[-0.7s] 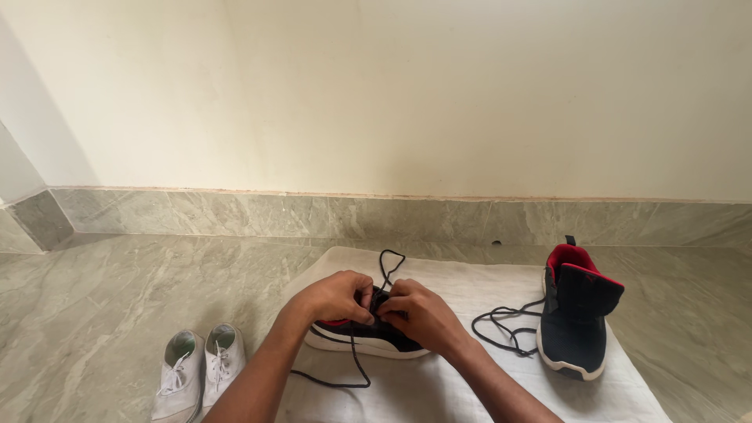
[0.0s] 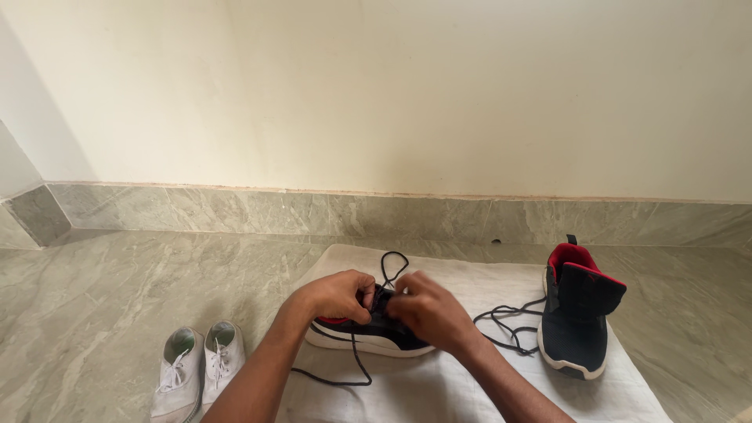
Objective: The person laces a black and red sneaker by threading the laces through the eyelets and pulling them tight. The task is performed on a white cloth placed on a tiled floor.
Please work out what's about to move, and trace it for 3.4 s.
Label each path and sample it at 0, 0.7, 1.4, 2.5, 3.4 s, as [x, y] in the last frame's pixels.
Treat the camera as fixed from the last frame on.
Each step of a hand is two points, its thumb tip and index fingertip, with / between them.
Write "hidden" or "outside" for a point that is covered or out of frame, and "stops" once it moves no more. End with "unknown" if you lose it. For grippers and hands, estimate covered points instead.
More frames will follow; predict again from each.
black shoelace: [388, 288] [407, 292] [422, 294] [395, 295] [384, 302]
right hand: [396, 312]/[393, 306] [448, 278]/[449, 270] [500, 283]/[508, 274] [424, 280]/[424, 270] [395, 318]/[384, 306]

